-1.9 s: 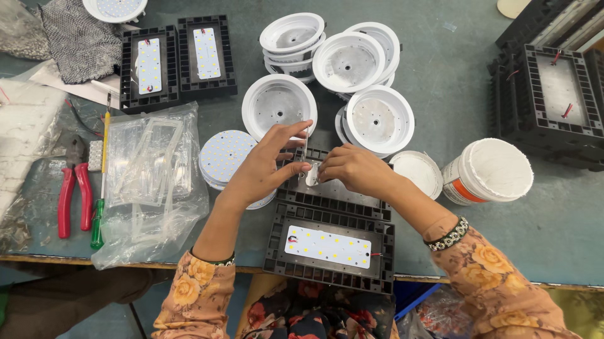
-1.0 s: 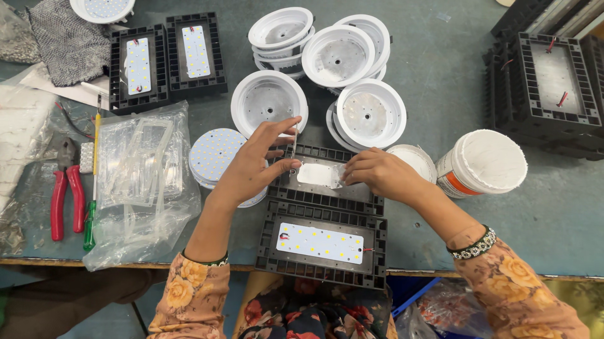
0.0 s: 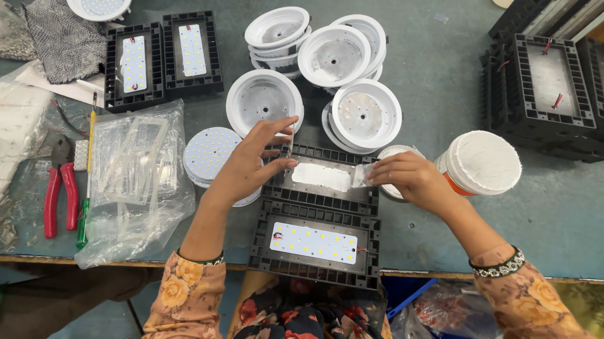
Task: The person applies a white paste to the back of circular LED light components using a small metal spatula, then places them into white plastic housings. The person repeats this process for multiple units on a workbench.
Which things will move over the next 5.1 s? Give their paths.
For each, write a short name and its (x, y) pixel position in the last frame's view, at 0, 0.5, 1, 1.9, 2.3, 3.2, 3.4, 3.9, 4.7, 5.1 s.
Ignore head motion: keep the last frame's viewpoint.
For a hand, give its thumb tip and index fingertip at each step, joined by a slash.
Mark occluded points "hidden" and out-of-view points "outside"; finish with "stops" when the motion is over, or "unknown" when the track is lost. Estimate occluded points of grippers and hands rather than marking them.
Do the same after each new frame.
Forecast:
small metal spatula: (363, 175) (315, 173) (291, 172) (338, 178) (337, 186) (353, 184) (357, 186) (356, 186) (312, 171) (306, 170)
right hand: (386, 182)/(373, 181) (340, 177)/(322, 178) (311, 171)/(297, 174) (361, 177)/(346, 179) (350, 202)/(340, 189) (372, 193)/(354, 193) (379, 195)/(365, 194) (379, 194)/(362, 194) (317, 164)/(312, 165) (311, 164)/(308, 165)

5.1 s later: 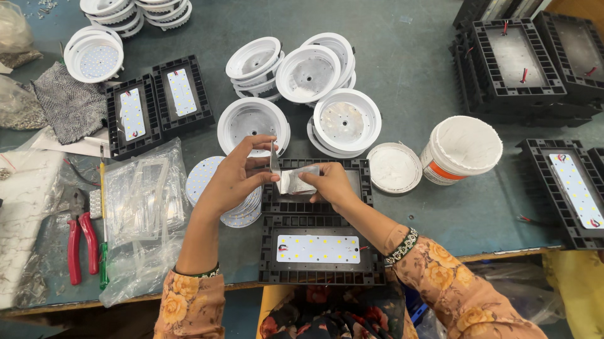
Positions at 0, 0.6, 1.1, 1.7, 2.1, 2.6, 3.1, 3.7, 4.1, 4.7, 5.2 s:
small metal spatula: (298, 181) (297, 176) (298, 167) (306, 155) (488, 104) (450, 129) (444, 146) (500, 128) (493, 124) (307, 174) (294, 172)
right hand: (301, 175)/(300, 176) (295, 169)/(292, 171) (293, 163)/(292, 165) (309, 147)/(309, 150) (500, 105)/(496, 94) (465, 131)/(456, 130) (451, 147)/(442, 146) (509, 131)/(509, 122) (504, 130)/(501, 123) (316, 169)/(310, 170) (303, 166)/(298, 168)

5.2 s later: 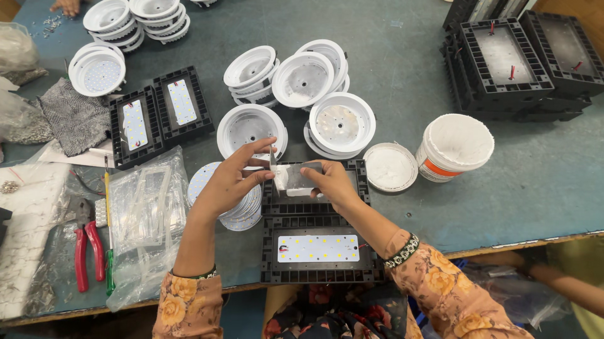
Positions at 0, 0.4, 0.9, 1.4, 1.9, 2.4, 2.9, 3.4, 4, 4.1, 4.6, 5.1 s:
small metal spatula: (295, 176) (295, 176) (295, 173) (293, 167) (290, 169) (295, 167) (297, 157) (293, 167) (316, 181) (316, 181) (287, 161) (286, 170)
left hand: (272, 177)/(273, 140) (270, 176)/(272, 139) (272, 172)/(274, 139) (271, 170)/(273, 139) (269, 168)/(271, 137) (270, 168)/(275, 140) (272, 167)/(276, 140) (271, 166)/(275, 139) (267, 166)/(272, 138) (266, 167)/(271, 139) (263, 166)/(268, 139) (261, 164)/(265, 136)
right hand: (303, 170)/(299, 173) (301, 169)/(296, 172) (299, 166)/(294, 169) (297, 161)/(292, 165) (291, 169)/(286, 165) (296, 161)/(291, 165) (297, 151)/(291, 156) (296, 169)/(291, 161) (321, 181)/(315, 174) (323, 180)/(317, 174) (297, 160)/(291, 152) (300, 171)/(293, 162)

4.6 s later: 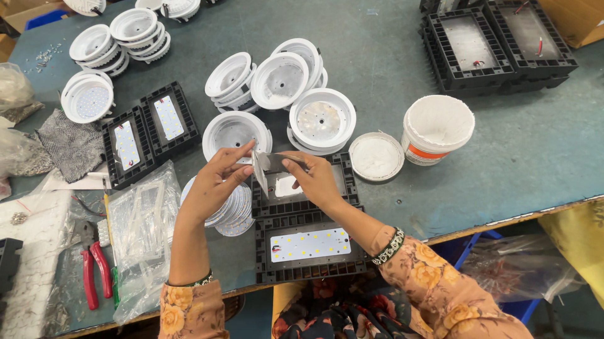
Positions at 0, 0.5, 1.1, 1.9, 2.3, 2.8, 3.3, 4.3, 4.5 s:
small metal spatula: (276, 163) (275, 172) (280, 179) (420, 199) (425, 201) (418, 205) (420, 212) (424, 222) (430, 228)
rectangular LED board: (260, 173) (257, 173) (257, 173) (306, 180) (308, 183) (306, 189) stops
left hand: (250, 171)/(253, 144) (247, 169)/(250, 141) (247, 171)/(249, 143) (335, 186)/(332, 164) (335, 182)/(337, 164) (282, 191)/(278, 170) (306, 202)/(297, 176) (257, 224)/(279, 212) (278, 220)/(304, 214)
right hand: (285, 161)/(279, 154) (288, 172)/(281, 164) (284, 181)/(278, 173) (434, 205)/(428, 192) (442, 206)/(435, 195) (433, 209)/(426, 198) (435, 216)/(430, 205) (439, 224)/(433, 215) (448, 232)/(440, 221)

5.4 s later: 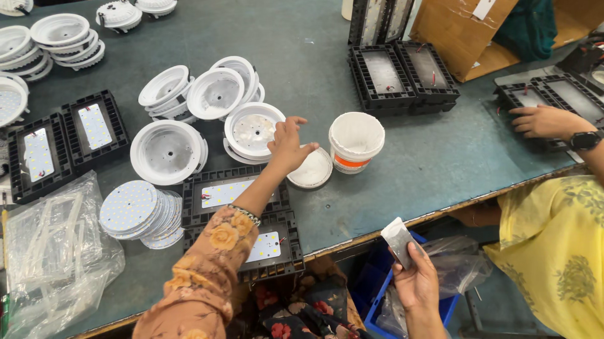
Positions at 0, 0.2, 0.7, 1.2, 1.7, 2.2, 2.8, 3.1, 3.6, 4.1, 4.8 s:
small metal spatula: (400, 242) (383, 221) (343, 211) (337, 214) (330, 223) (332, 190) (323, 186) stops
rectangular LED board: (231, 193) (231, 193) (231, 193) (231, 193) (231, 193) (231, 193) (231, 193) (239, 197) (239, 195) (237, 195) (262, 209)
black double floodlight housing: (239, 220) (239, 220) (239, 220) (239, 220) (239, 220) (239, 220) (239, 220) (244, 225) (245, 223) (244, 223) (262, 245)
left hand: (317, 148)/(303, 121) (325, 166)/(309, 145) (327, 209)/(306, 182) (323, 212)/(298, 184) (287, 224)/(268, 204) (146, 257)/(100, 254) (182, 248)/(177, 236) (194, 222)/(191, 220) (197, 219)/(193, 220) (193, 219)/(193, 219) (207, 225)/(208, 217)
right hand: (413, 246)/(407, 237) (393, 229)/(388, 219) (352, 218)/(347, 215) (348, 221)/(341, 217) (341, 230)/(338, 225) (338, 196)/(336, 190) (321, 214)/(328, 200) (301, 201)/(303, 201) (294, 191)/(294, 207) (291, 190)/(292, 205) (322, 223)/(309, 234)

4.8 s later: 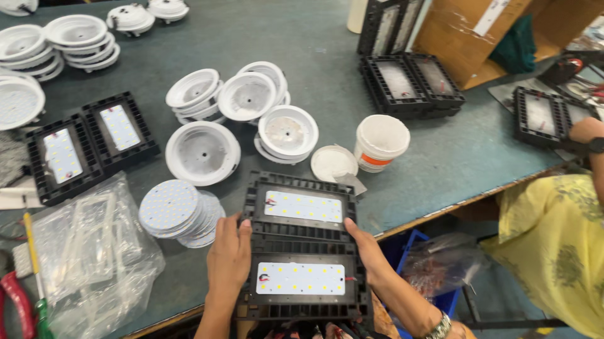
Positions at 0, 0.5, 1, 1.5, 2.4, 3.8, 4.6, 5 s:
small metal spatula: (351, 183) (351, 183) (351, 183) (351, 183) (351, 183) (346, 189) (280, 231) (272, 236)
rectangular LED board: (303, 207) (456, 211) (475, 175) (474, 155) (471, 160) (469, 166) stops
black double floodlight housing: (302, 242) (439, 234) (453, 185) (453, 163) (453, 165) (453, 170) stops
round white plastic housing: (202, 153) (202, 153) (202, 153) (202, 153) (202, 153) (208, 156) (287, 238) (288, 237)
left hand: (246, 223)/(242, 216) (410, 181)/(398, 185) (419, 187)/(415, 175) (356, 238)/(357, 222) (269, 235)/(292, 227) (177, 165)/(173, 166) (260, 231)/(256, 222) (262, 232)/(257, 223)
right hand: (348, 222)/(333, 233) (477, 249)/(459, 248) (489, 208)/(475, 207) (490, 184)/(476, 183) (486, 187)/(476, 202) (348, 197)/(361, 190) (299, 236)/(296, 233) (292, 245)/(276, 238)

